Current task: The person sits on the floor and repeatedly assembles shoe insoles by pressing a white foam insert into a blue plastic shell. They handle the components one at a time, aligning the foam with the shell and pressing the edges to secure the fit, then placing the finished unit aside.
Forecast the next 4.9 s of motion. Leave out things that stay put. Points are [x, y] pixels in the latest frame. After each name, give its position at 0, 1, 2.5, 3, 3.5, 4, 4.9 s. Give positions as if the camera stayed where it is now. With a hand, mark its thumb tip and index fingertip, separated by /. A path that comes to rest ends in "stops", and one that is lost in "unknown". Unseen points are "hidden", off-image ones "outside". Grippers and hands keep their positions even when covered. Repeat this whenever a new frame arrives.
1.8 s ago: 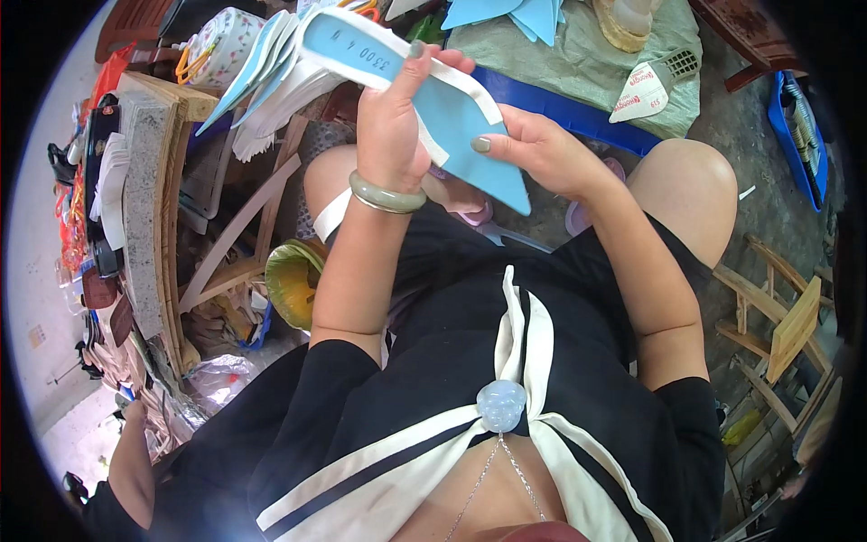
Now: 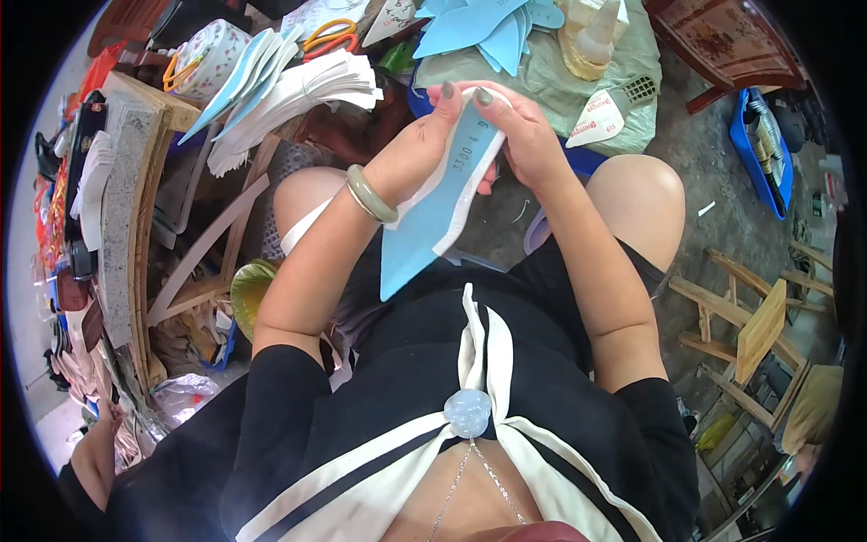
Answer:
blue pointed insole with grid heel: [436, 196] [453, 142] [544, 153] [235, 72] [280, 57] [335, 45] [335, 45]
white edging strip: [485, 89] [517, 103] [604, 55] hidden hidden hidden hidden
white edging strip: [303, 226] [303, 226] [303, 226] [303, 226] [303, 222] [316, 213] [329, 205]
left hand: [451, 83]/[494, 144] [463, 154]/[444, 129] [450, 140]/[535, 166] [189, 82]/[196, 66] [291, 186]/[286, 165] [316, 229]/[308, 214] [309, 218]/[307, 208]
right hand: [482, 103]/[446, 96] [502, 119]/[479, 87] [649, 68]/[595, 32] [525, 64]/[492, 47] [341, 224]/[331, 213] [349, 213]/[341, 205] [354, 211]/[345, 197]

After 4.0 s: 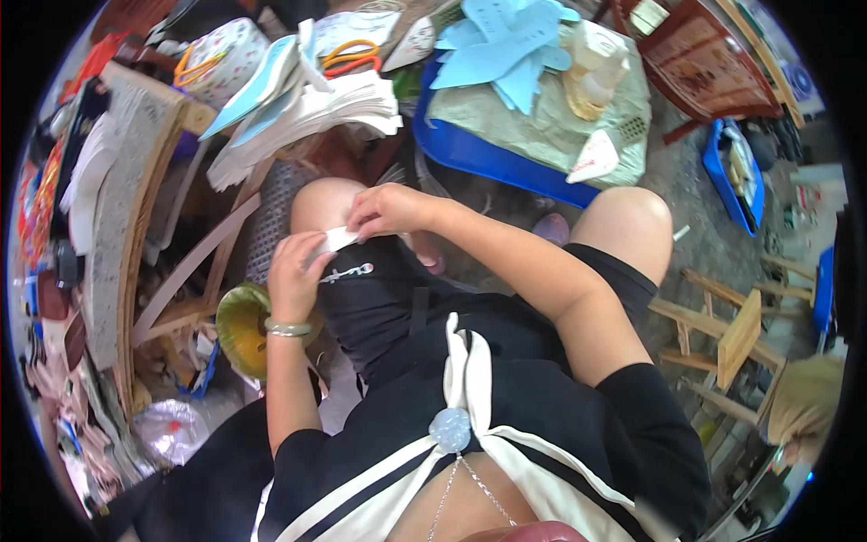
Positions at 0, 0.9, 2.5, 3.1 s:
white edging strip: [337, 238] [351, 231] [333, 239] [285, 223]
left hand: [329, 256]/[321, 239] [323, 244]/[321, 233] [341, 249]/[333, 233] [262, 252]/[260, 247]
right hand: [362, 241]/[353, 231] [367, 239]/[357, 224] [361, 235]/[350, 224] [395, 120]/[392, 118]

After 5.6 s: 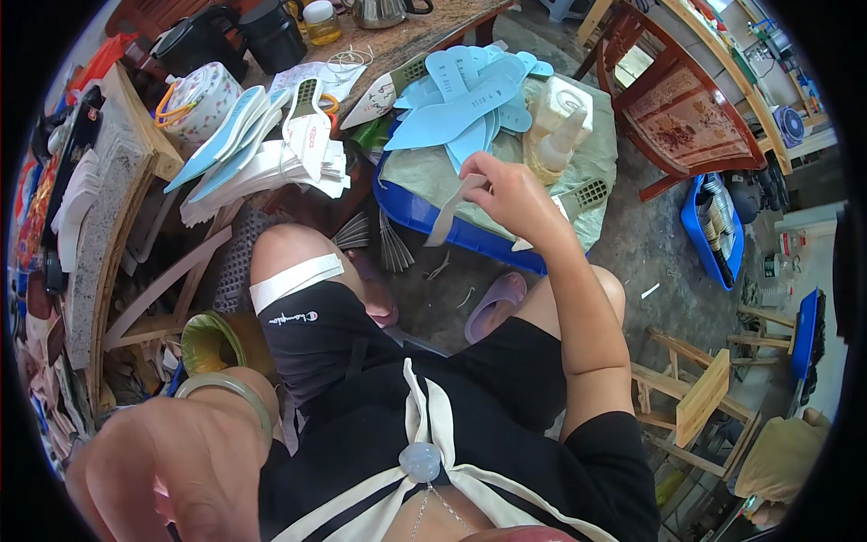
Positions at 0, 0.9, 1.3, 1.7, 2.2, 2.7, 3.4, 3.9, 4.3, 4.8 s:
blue pointed insole with grid heel: [383, 93] [397, 82] [389, 42] [371, 142] [369, 191] [373, 187] [376, 193] [395, 197] [339, 184] [355, 187]
white edging strip: [450, 210] [492, 206] [490, 202] [428, 181] [417, 252] [460, 200] [431, 211] [440, 208] [413, 192] [445, 215]
left hand: outside [384, 94]/[370, 81] [380, 39]/[373, 29] [360, 109]/[387, 119] [358, 182]/[370, 162] [352, 154]/[376, 148] [367, 179]/[378, 162] [393, 196]/[400, 145] [316, 173]/[354, 113] [367, 175]/[392, 122]
right hand: [473, 190]/[467, 177] [474, 168]/[466, 163] [475, 165]/[467, 156] [444, 183]/[440, 176] [412, 202]/[398, 200] [449, 148]/[436, 140] [430, 173]/[422, 176] [417, 174]/[407, 174] [416, 171]/[402, 154] [423, 180]/[403, 174]

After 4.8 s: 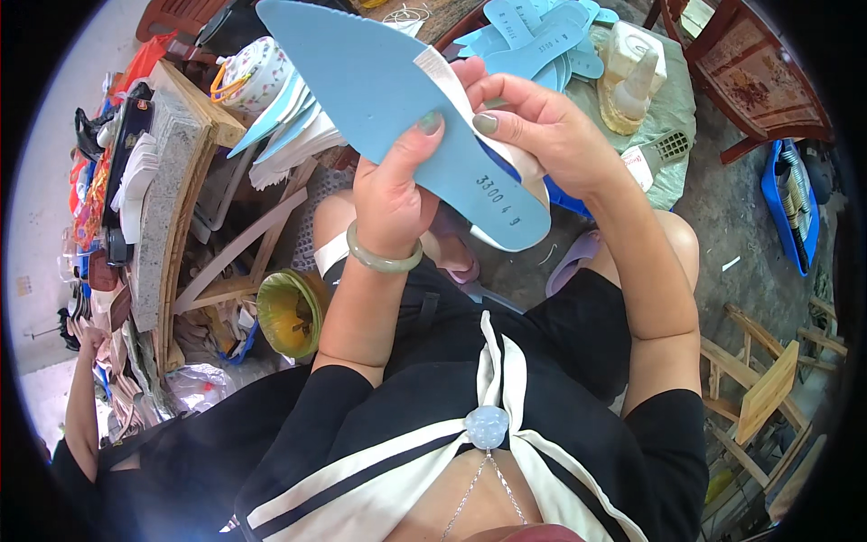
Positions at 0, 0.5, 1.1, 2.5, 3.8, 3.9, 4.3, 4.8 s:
blue pointed insole with grid heel: [413, 129] [399, 120] [384, 131] [374, 136] [358, 216] [407, 217] [480, 228] [456, 263]
white edging strip: [512, 153] [502, 150] [479, 162] [473, 175] [478, 278] [519, 266] [505, 221] [561, 206]
left hand: [420, 112]/[444, 61] [407, 105]/[422, 41] [360, 104]/[418, 78] [407, 129]/[416, 101] [324, 228]/[407, 149] [424, 268]/[449, 218] [476, 253]/[479, 228] [524, 252]/[523, 230]
right hand: [484, 116]/[463, 113] [498, 107]/[475, 83] [465, 134]/[448, 130] [479, 157]/[459, 121] [479, 279]/[482, 256] [505, 267]/[506, 248] [498, 231]/[498, 209] [593, 197]/[596, 170]

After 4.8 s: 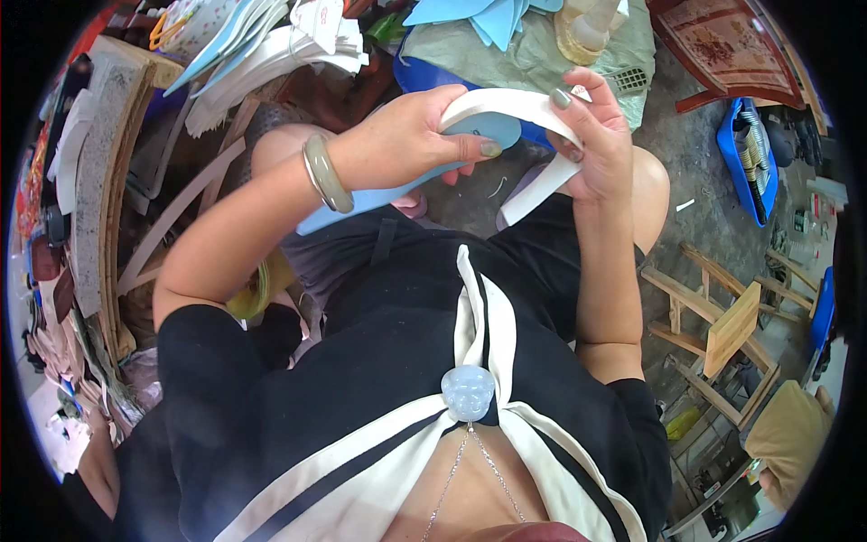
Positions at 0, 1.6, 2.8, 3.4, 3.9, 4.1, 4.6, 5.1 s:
blue pointed insole with grid heel: [413, 169] [411, 125] [403, 124] [410, 117] [435, 132] [437, 125] [437, 114] [401, 147]
white edging strip: [528, 106] [321, 46] [279, 37] [321, 10] [381, 32] [376, 36] [393, 23] [470, 71]
left hand: [490, 152]/[485, 134] [416, 63]/[430, 61] [410, 79]/[431, 78] [427, 70]/[441, 71] [453, 77]/[465, 83] [448, 68]/[461, 74] [463, 79]/[471, 75] [473, 132]/[470, 127]
right hand: [563, 96]/[564, 74] [460, 124]/[455, 106] [480, 117]/[467, 116] [453, 138]/[435, 149] [459, 127]/[437, 132] [473, 131]/[448, 135] [458, 130]/[439, 148] [469, 63]/[458, 62]

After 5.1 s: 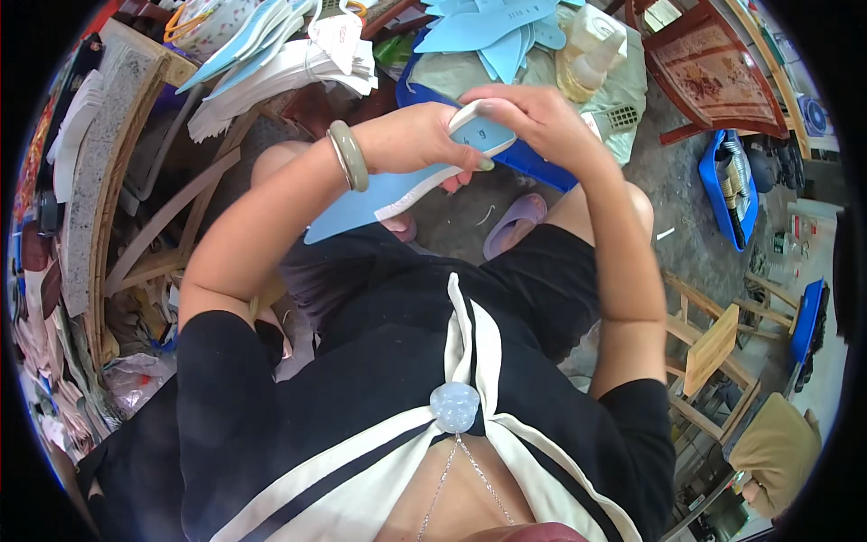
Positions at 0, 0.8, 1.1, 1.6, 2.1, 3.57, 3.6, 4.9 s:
blue pointed insole with grid heel: [413, 176] [447, 189] [425, 168] [423, 145] [436, 139] [292, 62] stops
white edging strip: [485, 108] [477, 104] [470, 117] [481, 106] [508, 96] hidden hidden hidden
white edging strip: [301, 193] [301, 193] [301, 193] [301, 193] [301, 193] [301, 193] [301, 193] [468, 124]
left hand: [483, 167]/[478, 161] [489, 135]/[499, 135] [476, 172]/[474, 144] [461, 148]/[443, 121] [471, 130]/[461, 98] [271, 95]/[289, 96] [271, 112]/[283, 112] [353, 216]/[359, 218]
right hand: [486, 102]/[473, 98] [505, 98]/[462, 96] [515, 105]/[462, 84] [458, 157]/[467, 97] [492, 110]/[489, 77] [462, 115]/[451, 105] [448, 122]/[438, 114] [575, 82]/[575, 63]

